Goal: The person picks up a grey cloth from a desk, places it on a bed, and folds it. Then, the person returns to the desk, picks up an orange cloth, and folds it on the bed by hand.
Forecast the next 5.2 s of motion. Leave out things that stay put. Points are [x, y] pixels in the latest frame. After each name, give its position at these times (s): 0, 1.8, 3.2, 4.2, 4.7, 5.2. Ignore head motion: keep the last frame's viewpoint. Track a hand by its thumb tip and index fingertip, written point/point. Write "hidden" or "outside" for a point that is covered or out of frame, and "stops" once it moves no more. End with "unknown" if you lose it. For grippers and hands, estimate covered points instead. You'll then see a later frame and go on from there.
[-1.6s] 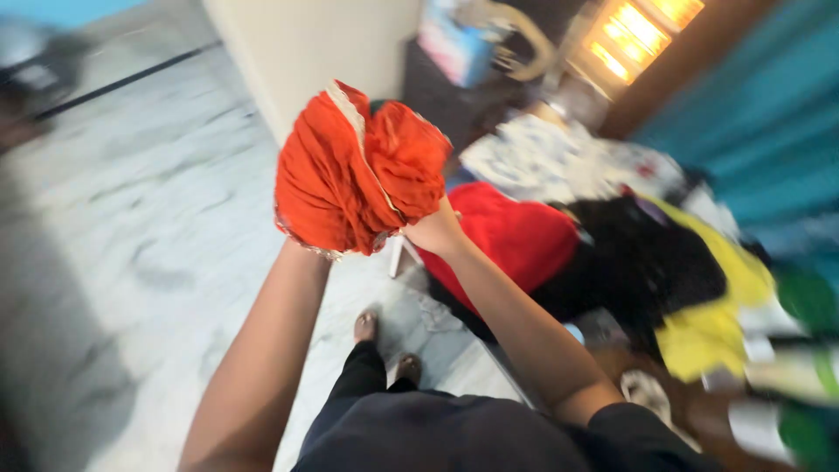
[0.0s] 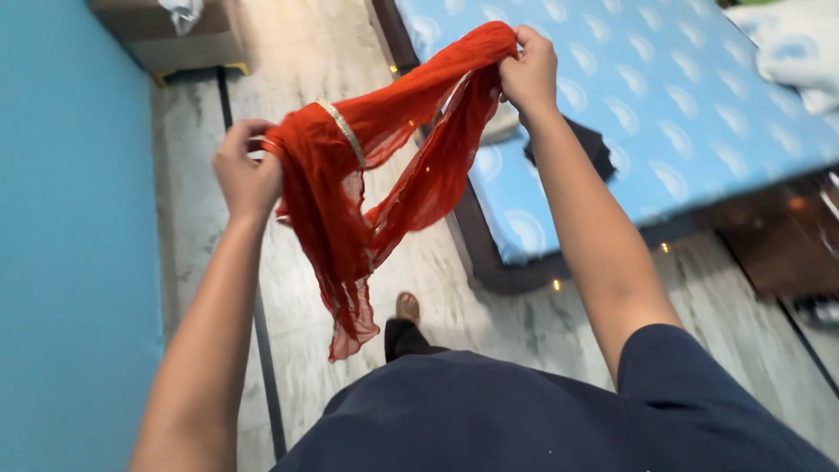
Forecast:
orange sheer cloth with gold trim: [367, 177] outside outside outside outside outside
left hand: [268, 144]/[270, 131] outside outside outside outside outside
right hand: [501, 54]/[498, 50] outside outside outside outside outside

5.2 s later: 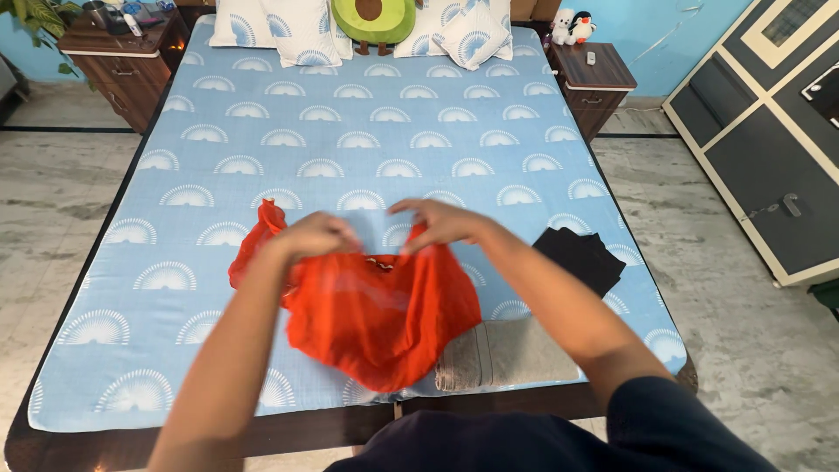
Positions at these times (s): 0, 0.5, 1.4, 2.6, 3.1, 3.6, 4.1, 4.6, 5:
orange sheer cloth with gold trim: [367, 308] [397, 256] [391, 302] [398, 287] [391, 295] [404, 285] [374, 268] [399, 283] [376, 275]
left hand: [347, 248]/[352, 247] [297, 237]/[289, 242] [344, 223]/[340, 213] [300, 191]/[313, 195] [242, 182]/[240, 178] [394, 180]/[382, 180] [282, 179]/[275, 177] [355, 184]/[357, 182] [251, 186]/[252, 174]
right hand: [408, 252]/[395, 215] [485, 151]/[490, 158] [401, 197]/[396, 194] [434, 179]/[436, 175] [451, 198]/[438, 148] [430, 188]/[406, 151] [480, 179]/[475, 164] [409, 199]/[421, 191] [449, 209]/[453, 207]

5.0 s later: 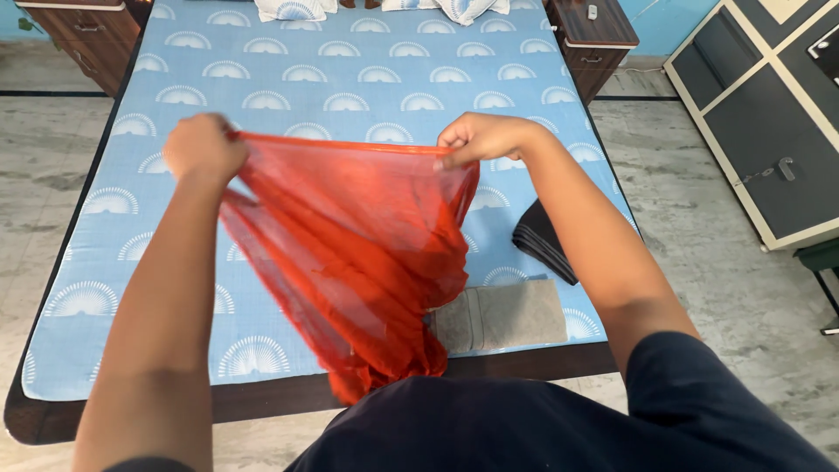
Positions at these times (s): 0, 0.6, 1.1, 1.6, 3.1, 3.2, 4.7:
orange sheer cloth with gold trim: [367, 243] [335, 247] [399, 277] [368, 238] [381, 293] [381, 294] hidden
left hand: [233, 148]/[233, 135] [135, 151]/[128, 148] [417, 147]/[414, 149] [298, 131]/[291, 139] [369, 153]/[367, 142] [372, 154]/[368, 142] unknown
right hand: [443, 174]/[448, 172] [493, 130]/[499, 120] [430, 146]/[423, 134] [491, 131]/[495, 130] [380, 159]/[377, 153] [381, 160]/[376, 152] [443, 205]/[442, 193]

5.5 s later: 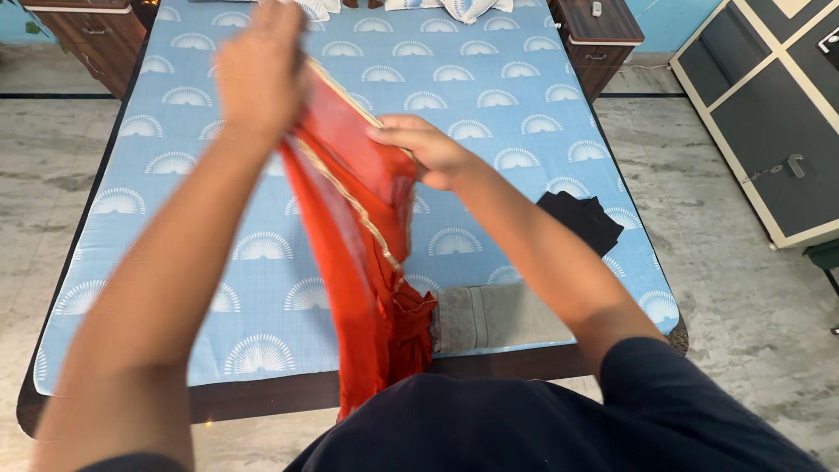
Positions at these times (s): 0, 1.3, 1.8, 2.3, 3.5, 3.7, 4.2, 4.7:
orange sheer cloth with gold trim: [364, 243] [287, 293] [309, 228] [338, 250] [340, 170] [340, 182] [325, 190] [337, 184]
right hand: [375, 134]/[363, 140] [578, 257]/[566, 241] [612, 90]/[609, 77] [584, 139]/[575, 91] [698, 59]/[679, 70] [704, 86]/[698, 100] [677, 106]/[664, 118] [705, 59]/[696, 52]

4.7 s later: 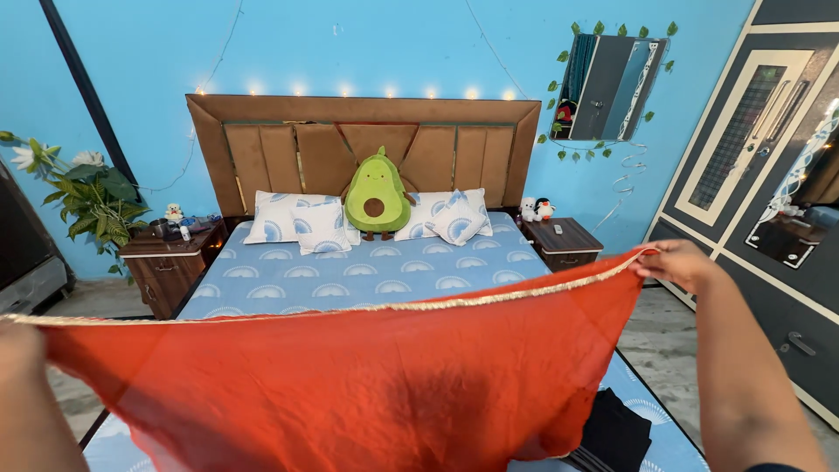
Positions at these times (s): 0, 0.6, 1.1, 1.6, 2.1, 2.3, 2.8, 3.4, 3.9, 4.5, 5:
orange sheer cloth with gold trim: [361, 387] [372, 395] [378, 424] [377, 413] [367, 386] [360, 388] [351, 396] [412, 369] [437, 342] [430, 336] [440, 369]
left hand: [25, 324]/[24, 321] [83, 294]/[79, 297] [104, 279]/[100, 282] [105, 280]/[100, 283] [33, 314]/[20, 312] [23, 320]/[11, 324] [8, 274]/[3, 267] [151, 213]/[150, 209] [176, 206]/[172, 203] [144, 233]/[134, 228] [336, 267]/[337, 272]
right hand: [643, 257]/[635, 252] [611, 229]/[612, 242] [587, 247]/[574, 244] [572, 255]/[568, 251] [630, 241]/[632, 234] [626, 268]/[639, 258] [624, 272]/[636, 275] [732, 297]/[719, 293] [764, 298]/[788, 288] [770, 213]/[763, 214] [537, 250]/[538, 245]

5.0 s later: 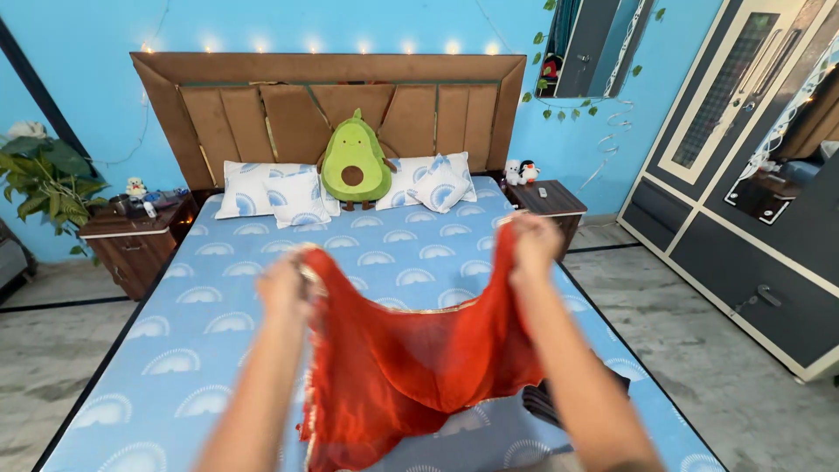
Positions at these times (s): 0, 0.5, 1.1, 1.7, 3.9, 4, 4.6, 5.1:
orange sheer cloth with gold trim: [413, 361] [412, 434] [414, 433] [420, 422] [379, 362] [382, 354] [376, 307] [366, 304]
left hand: [296, 253]/[298, 259] [385, 320]/[391, 317] [387, 328]/[392, 324] [393, 332]/[396, 320] unknown
right hand: [520, 229]/[521, 223] [398, 319]/[396, 317] [398, 328]/[394, 326] [409, 341]/[394, 326] [469, 368]/[470, 350] [474, 344]/[473, 322] [509, 197]/[505, 192] [517, 238]/[510, 237]

